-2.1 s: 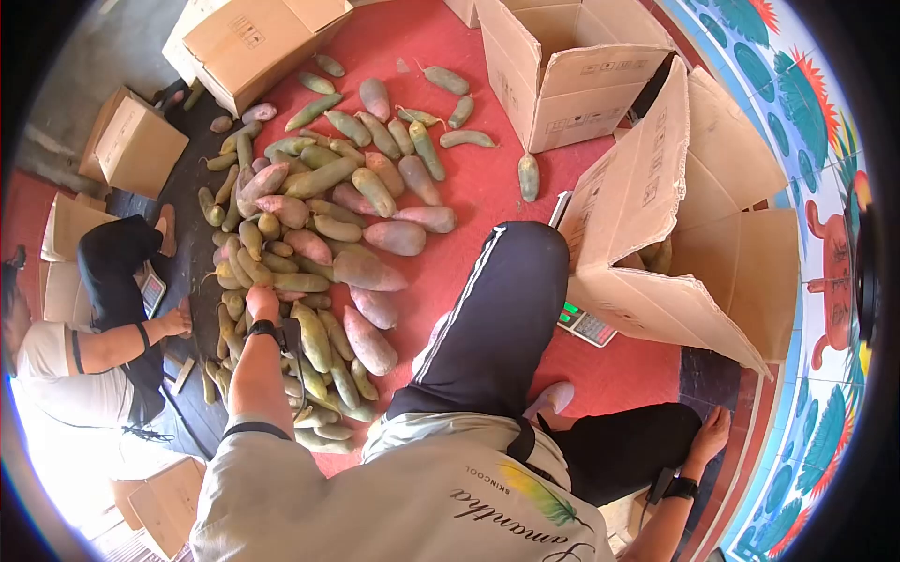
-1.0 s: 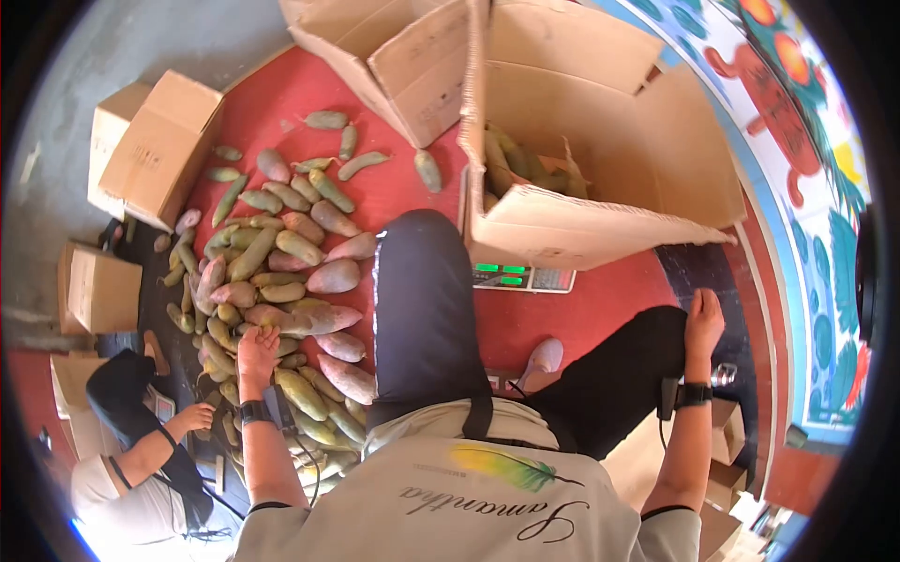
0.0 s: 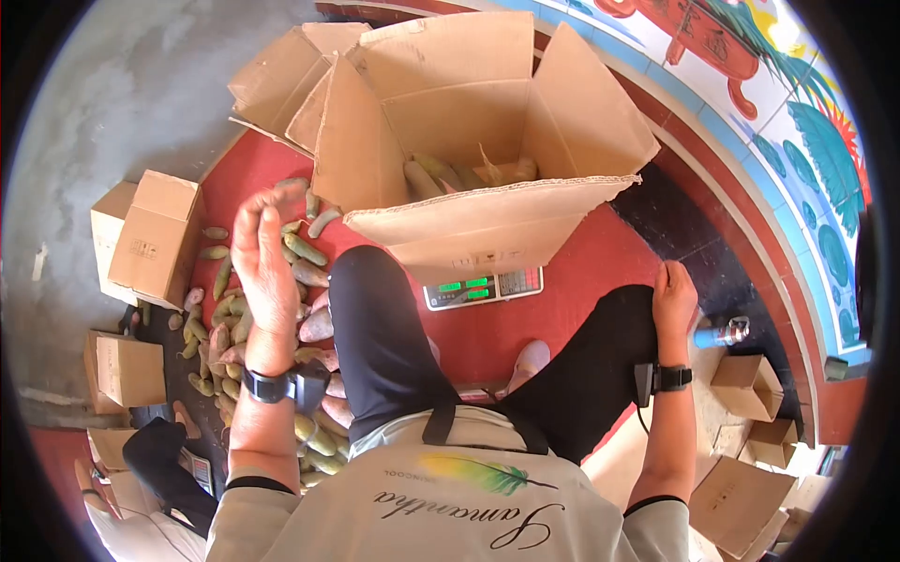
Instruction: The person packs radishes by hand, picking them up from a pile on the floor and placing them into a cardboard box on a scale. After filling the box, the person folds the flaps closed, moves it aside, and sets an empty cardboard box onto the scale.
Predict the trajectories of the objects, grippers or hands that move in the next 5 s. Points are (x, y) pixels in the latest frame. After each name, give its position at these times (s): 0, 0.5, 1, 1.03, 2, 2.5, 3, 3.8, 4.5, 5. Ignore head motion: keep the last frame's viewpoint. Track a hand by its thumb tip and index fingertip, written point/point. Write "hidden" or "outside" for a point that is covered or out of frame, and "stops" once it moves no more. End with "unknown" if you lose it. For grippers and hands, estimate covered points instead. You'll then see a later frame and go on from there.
cardboard box with radishes: (475, 155) (475, 155) (475, 155) (475, 155) (477, 149) (642, 194) (739, 371) (757, 441) (702, 415) (697, 426)
left hand: (270, 209)/(284, 194) (312, 230)/(316, 218) (303, 242)/(312, 228) (303, 239)/(314, 226) (338, 136)/(346, 144) (522, 76)/(522, 90) (668, 300)/(654, 298) (487, 206)/(490, 200) (442, 253)/(439, 224) (438, 251)/(433, 223)
right hand: (664, 265)/(665, 270) (657, 261)/(658, 264) (640, 249)/(644, 251) (641, 243)/(643, 246) (626, 138)/(624, 146) (729, 284)/(721, 288) (755, 457)/(751, 468) (671, 373)/(673, 378) (618, 381)/(618, 380) (620, 398)/(617, 396)

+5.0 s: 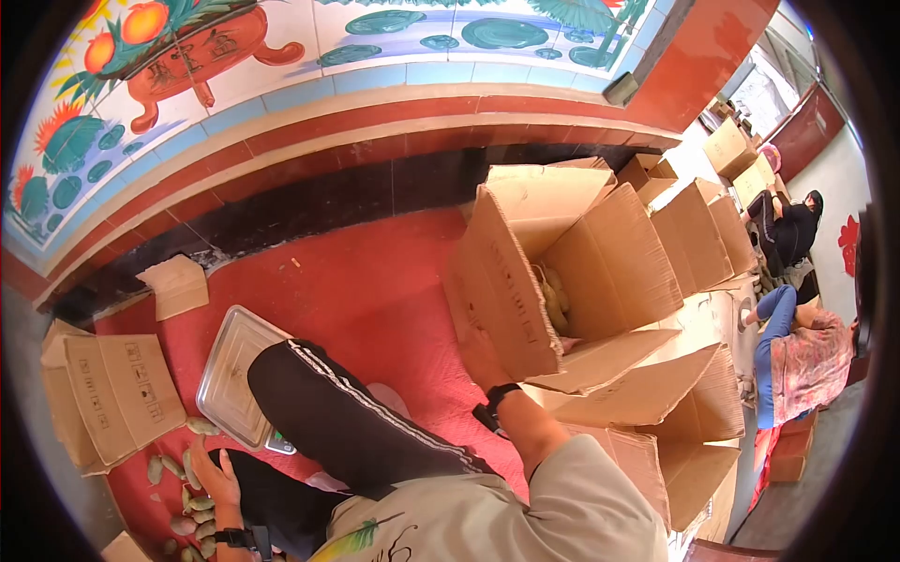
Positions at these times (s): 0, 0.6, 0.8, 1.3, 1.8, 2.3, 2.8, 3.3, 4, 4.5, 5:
cardboard box with radishes: (555, 274) (601, 270) stops
empty cardboard box: (661, 429) (661, 429) (661, 429) (661, 429) (661, 429) (661, 429) (645, 444) (646, 425) (730, 439) hidden hidden
left hand: (220, 450)/(200, 437) (219, 442)/(200, 428) (218, 441)/(201, 426) (221, 455)/(201, 441) (220, 464)/(202, 455) (215, 458)/(204, 447) (216, 460)/(205, 451) (216, 461)/(208, 454) (214, 464)/(206, 456) (204, 459)/(180, 444) (199, 462)/(95, 464)
right hand: (466, 345)/(464, 346) (570, 330)/(570, 330) (584, 285)/(583, 275) (543, 262)/(543, 253) (525, 296)/(527, 292) (724, 346)/(736, 345) (689, 353)/(685, 359) (682, 369)/(682, 373) (777, 358)/(773, 360) unknown

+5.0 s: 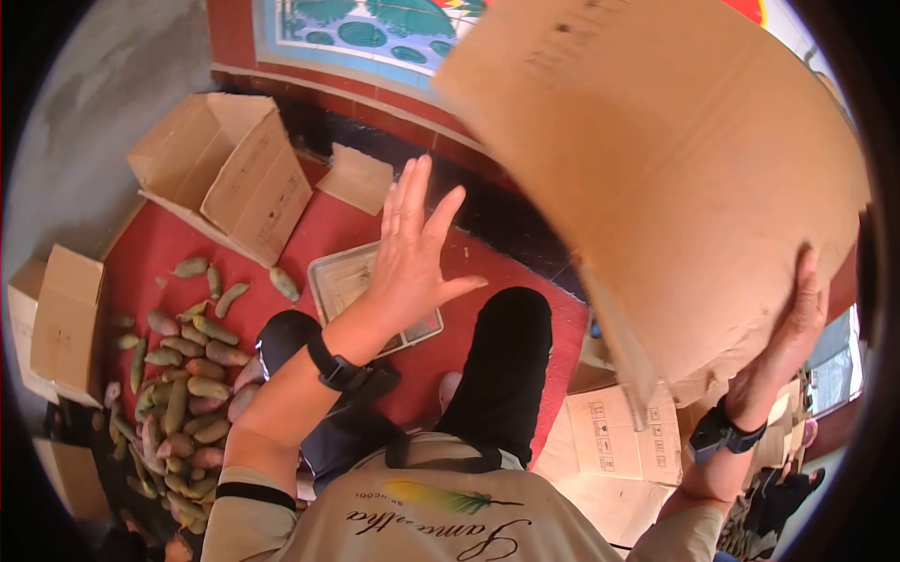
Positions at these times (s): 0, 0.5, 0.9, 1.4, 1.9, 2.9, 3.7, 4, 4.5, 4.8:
empty cardboard box: (675, 183) (410, 187) (405, 209) (373, 201) (366, 211) (390, 205) (386, 209) stops
left hand: (474, 278)/(457, 186) (394, 296)/(347, 243) (389, 322)/(341, 277) (358, 318)/(310, 283) (353, 318)/(317, 286) (334, 336)/(299, 301) (344, 348)/(310, 312) stops
right hand: (812, 258)/(799, 241) (470, 146)/(458, 144) (366, 170)/(368, 171) (321, 220)/(335, 240) (456, 239)/(460, 228) (608, 432)/(640, 415) (585, 528)/(682, 529) (557, 528)/(613, 541) (537, 539)/(580, 560) (539, 539)/(572, 538)

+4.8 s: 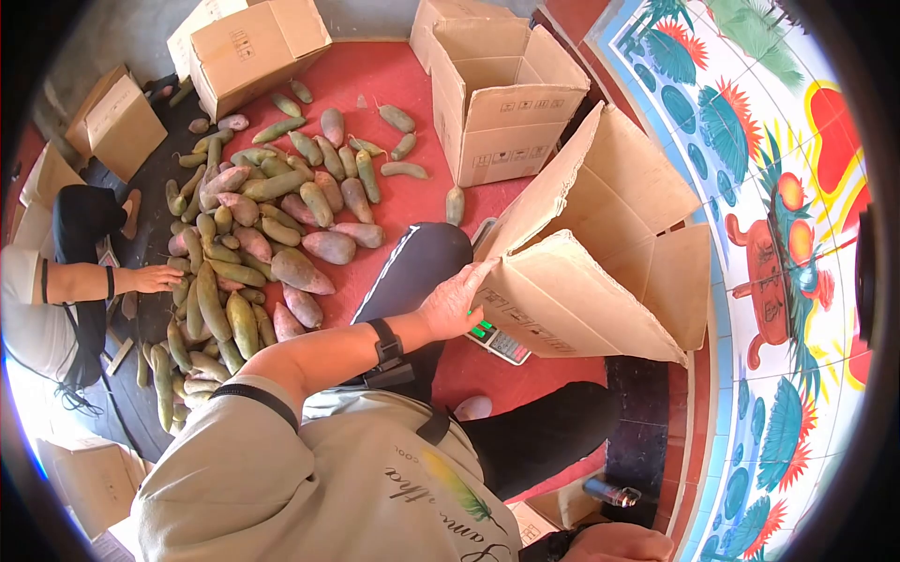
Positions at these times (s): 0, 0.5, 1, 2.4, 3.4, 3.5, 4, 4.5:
large long green radish: (212, 303) (212, 303) (212, 303) (212, 303) (206, 288) (208, 286) (236, 279) (326, 184)
left hand: (478, 307)/(494, 258) (479, 308)/(492, 258) (479, 308)/(494, 259) (249, 331)/(238, 320) (230, 325)/(201, 328) (233, 325)/(207, 327) (251, 286)/(258, 294) (283, 204)/(297, 207)
right hand: outside (655, 359)/(683, 334) (660, 342)/(667, 337) (602, 392)/(610, 383) (597, 388)/(601, 381) (596, 387)/(600, 379) (597, 381)/(602, 373) (632, 391)/(656, 382)

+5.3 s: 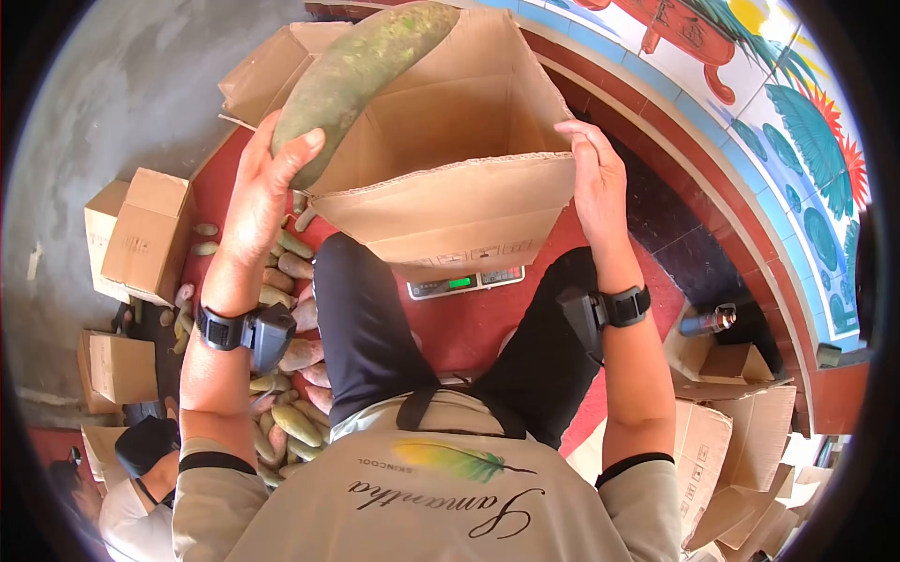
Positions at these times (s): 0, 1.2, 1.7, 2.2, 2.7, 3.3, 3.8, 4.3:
empty cardboard box: (443, 155) (433, 154) (449, 154) (457, 150) (446, 141) (457, 147) (470, 141) (474, 131)
left hand: (313, 129)/(311, 105) (406, 150)/(408, 147) (365, 181)/(311, 122) (404, 238)/(386, 206) (374, 209)/(358, 186) (381, 230)/(368, 210) (378, 235)/(351, 197) (285, 314)/(264, 295)
right hand: (578, 140)/(562, 132) (573, 129)/(564, 130) (595, 130)/(594, 113) (546, 206)/(569, 174) (527, 222)/(537, 200) (539, 214)/(546, 193) (544, 209)/(552, 188) (578, 210)/(581, 192)

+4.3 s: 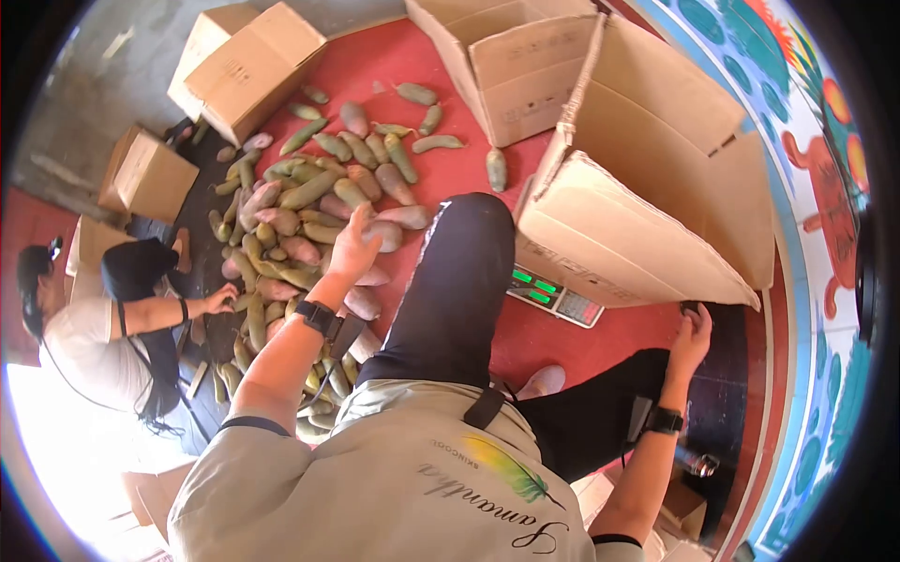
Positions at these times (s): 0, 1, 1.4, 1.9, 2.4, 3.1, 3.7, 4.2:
yellow-green radish: hidden hidden (319, 292) (343, 205) (618, 23) (630, 188) hidden hidden
left hand: (377, 234)/(364, 202) (283, 282)/(271, 263) (315, 306)/(311, 304) (322, 194)/(321, 217) outside (647, 173)/(632, 169) (622, 134)/(619, 123) (318, 261)/(317, 261)
right hand: (688, 318)/(698, 305) (719, 335)/(721, 327) (714, 332)/(714, 323) (707, 327)/(706, 319) (703, 326)/(701, 320) (694, 314)/(692, 310) (683, 305)/(687, 298) (686, 307)/(690, 297)

